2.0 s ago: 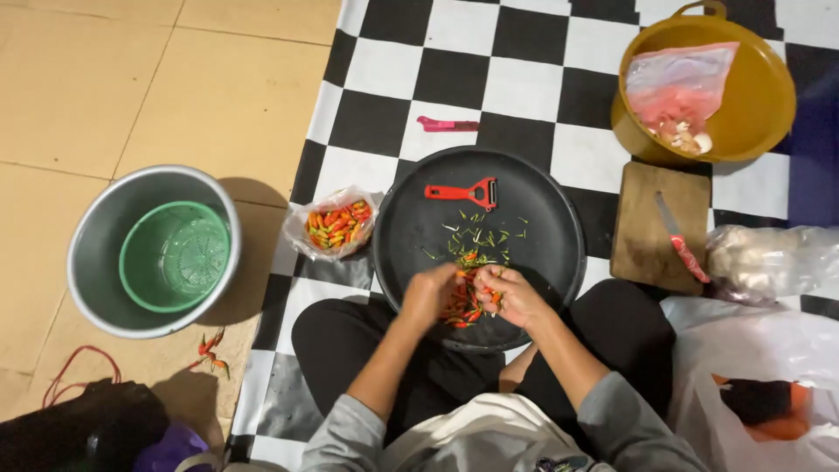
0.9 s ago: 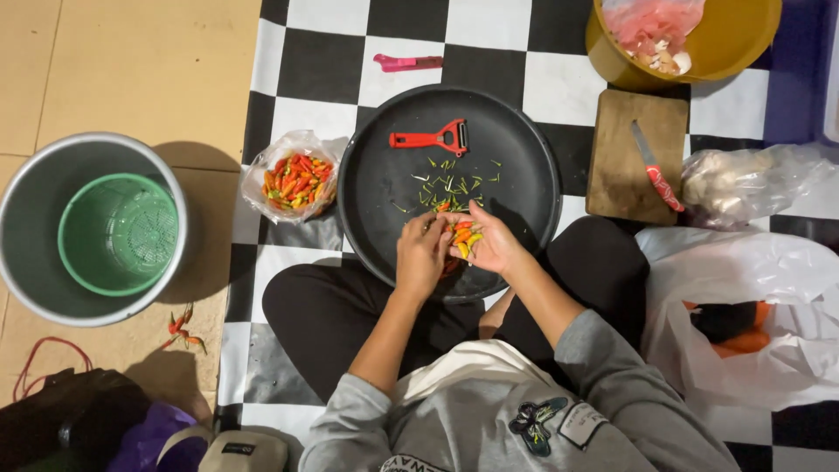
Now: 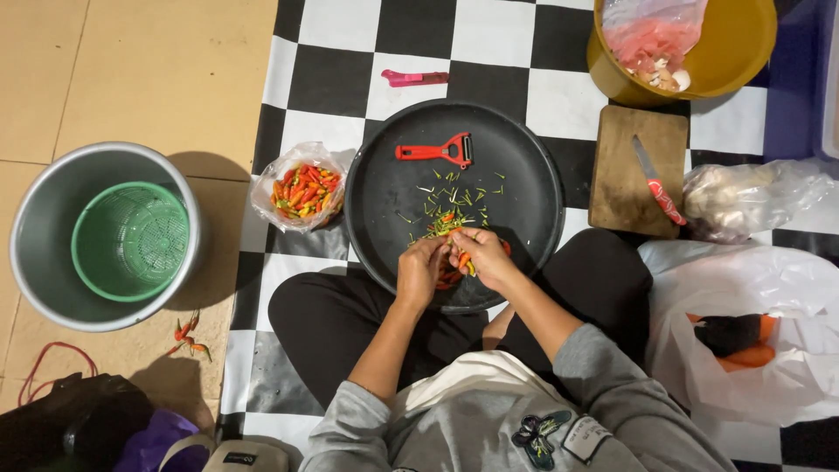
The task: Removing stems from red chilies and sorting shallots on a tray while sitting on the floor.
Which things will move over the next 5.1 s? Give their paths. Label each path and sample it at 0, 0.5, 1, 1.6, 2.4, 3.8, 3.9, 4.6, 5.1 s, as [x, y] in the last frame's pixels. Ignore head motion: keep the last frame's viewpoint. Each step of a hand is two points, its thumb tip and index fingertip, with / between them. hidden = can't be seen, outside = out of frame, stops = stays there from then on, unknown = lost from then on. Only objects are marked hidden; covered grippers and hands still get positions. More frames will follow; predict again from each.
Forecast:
handful of red and yellow chilies: [465, 262] [471, 258] [459, 258] [467, 263] [472, 246] [461, 264] [463, 265] [466, 255] [464, 262]
left hand: [447, 249]/[447, 241] [340, 197]/[342, 193] [443, 240]/[440, 226] [443, 245]/[440, 241] [318, 196]/[312, 187] [436, 239]/[435, 231] [435, 239]/[435, 230] [357, 209]/[344, 193] [456, 252]/[456, 243]
right hand: [453, 232]/[450, 236] [474, 216]/[454, 235] [480, 208]/[440, 239] [450, 232]/[451, 232] [481, 210]/[460, 225] [445, 242]/[445, 241] [444, 240]/[445, 240] [485, 207]/[447, 230] [472, 212]/[442, 238]

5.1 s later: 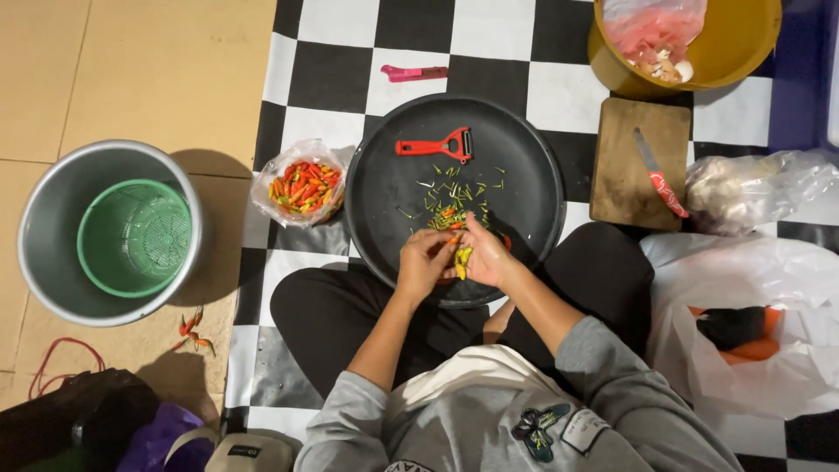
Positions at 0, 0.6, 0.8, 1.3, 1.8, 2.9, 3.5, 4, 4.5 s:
small orange chili: [454, 240] [445, 238] [422, 229] hidden hidden hidden hidden hidden hidden
left hand: [454, 248]/[454, 239] [447, 248]/[443, 244] [425, 235]/[425, 233] [408, 231]/[406, 223] [438, 242]/[440, 237] [364, 217]/[360, 205] [445, 244]/[441, 236] [449, 254]/[445, 246] [329, 197]/[314, 180]
right hand: [470, 209]/[440, 235] [453, 228]/[456, 233] [463, 222]/[462, 230] [475, 206]/[439, 233] [443, 232]/[442, 233] [476, 202]/[440, 224] [453, 217]/[444, 229] [448, 229]/[452, 240] [477, 205]/[446, 223]

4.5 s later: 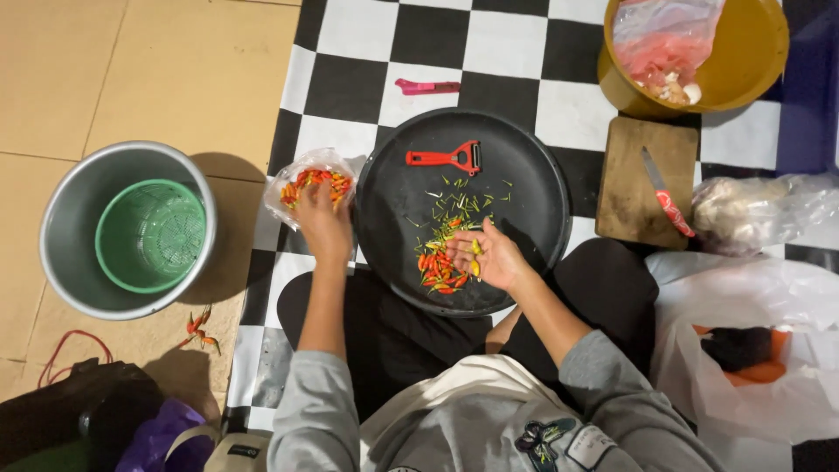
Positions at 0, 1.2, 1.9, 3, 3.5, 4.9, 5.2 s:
handful of red and yellow chilies: [475, 257] [471, 276] hidden hidden hidden hidden hidden
yellow chili: [476, 245] [449, 244] hidden hidden hidden hidden hidden
left hand: [344, 201]/[331, 185] [446, 254]/[443, 248] [398, 231]/[398, 219] [373, 214]/[372, 209] [385, 230]/[386, 217] [398, 231]/[399, 220] [442, 247]/[439, 235]
right hand: [489, 215]/[457, 232] [462, 233]/[462, 241] [472, 272]/[479, 271] [467, 250]/[470, 238] [465, 246]/[469, 238] [456, 236]/[460, 228] [443, 246]/[438, 237]

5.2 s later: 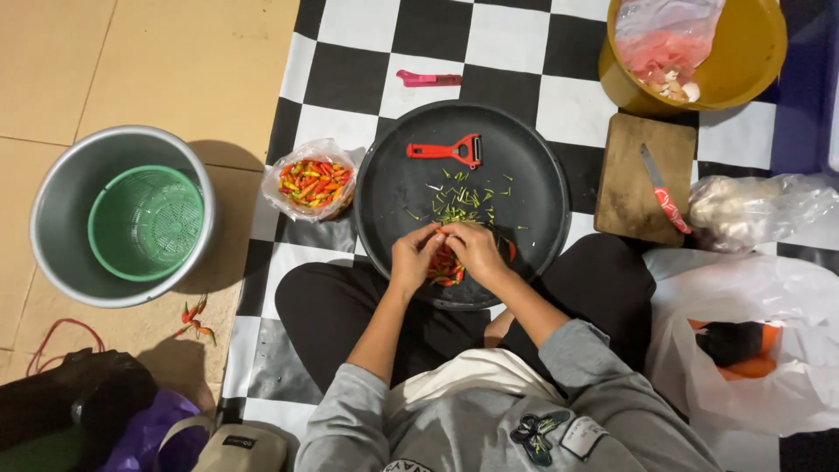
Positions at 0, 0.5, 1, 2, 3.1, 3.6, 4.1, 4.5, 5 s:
left hand: [443, 240]/[440, 228] [429, 231]/[429, 222] [349, 207]/[347, 194] [328, 195]/[311, 179] [419, 223]/[422, 221] [353, 200]/[346, 194] [441, 241]/[442, 237] [442, 249]/[445, 245] [338, 193]/[317, 176]
right hand: [444, 239]/[439, 230] [463, 219]/[460, 219] [453, 241]/[460, 235] [473, 226]/[469, 223] [458, 225]/[456, 222] [456, 235]/[458, 236] [447, 240]/[446, 229] [448, 242]/[448, 238] [436, 272]/[430, 242]

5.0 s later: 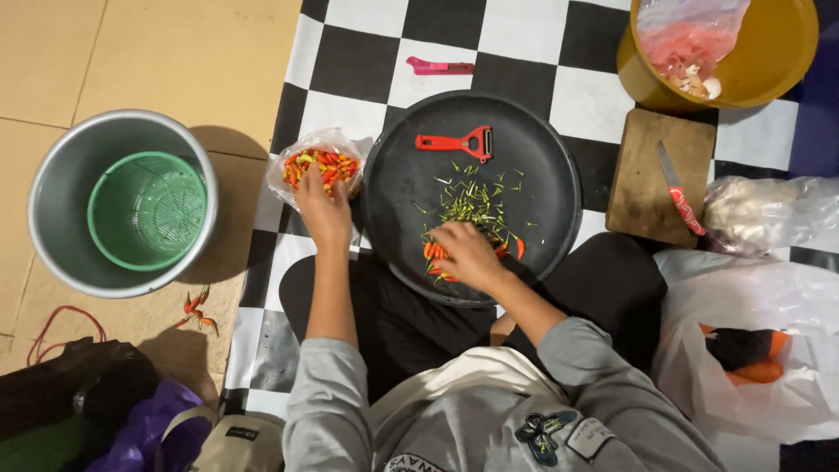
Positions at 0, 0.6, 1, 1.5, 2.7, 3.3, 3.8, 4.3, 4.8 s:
left hand: [339, 184]/[318, 166] [372, 203]/[369, 192] [447, 233]/[445, 223] [434, 225]/[435, 216] [336, 182]/[328, 171] [332, 183]/[317, 168] [442, 235]/[444, 228] [414, 221]/[418, 218] [362, 195]/[355, 176]
right hand: [437, 265]/[432, 235] [466, 238]/[471, 230] [449, 233]/[443, 229] [459, 221]/[456, 217] [483, 229]/[480, 215] [449, 240]/[453, 231] [450, 234]/[451, 229] [467, 222]/[468, 226] [448, 246]/[454, 239]

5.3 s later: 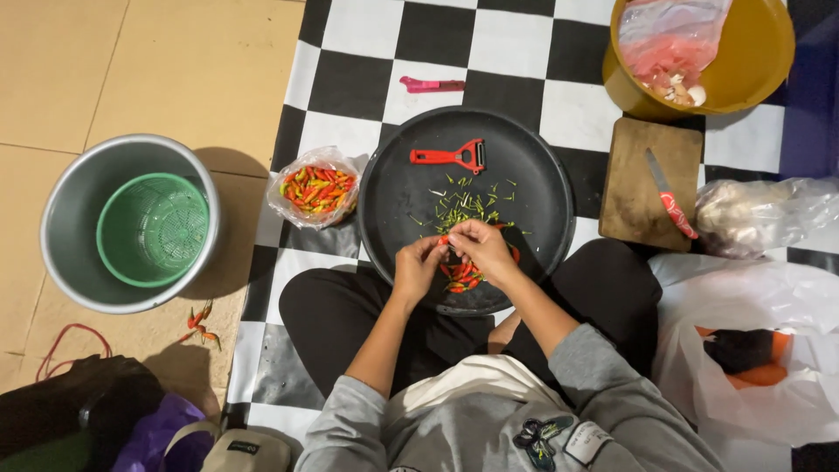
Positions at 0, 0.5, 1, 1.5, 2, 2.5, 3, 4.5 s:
small red chili: [443, 240] [412, 224] hidden hidden hidden hidden hidden hidden
long red chili: [515, 253] [515, 255] [514, 256] [453, 239] [429, 229] hidden hidden hidden
left hand: [449, 250]/[448, 243] [412, 232]/[412, 225] [361, 215]/[351, 192] [448, 244]/[451, 234] [423, 236]/[426, 228] [337, 208]/[319, 187] [420, 236]/[422, 224] [374, 216]/[374, 202]
right hand: [450, 238]/[452, 234] [465, 246]/[468, 234] [508, 231]/[508, 226] [467, 241]/[466, 234] [484, 216]/[480, 213] [475, 251]/[481, 248] [474, 243]/[479, 245] [431, 251]/[430, 246]

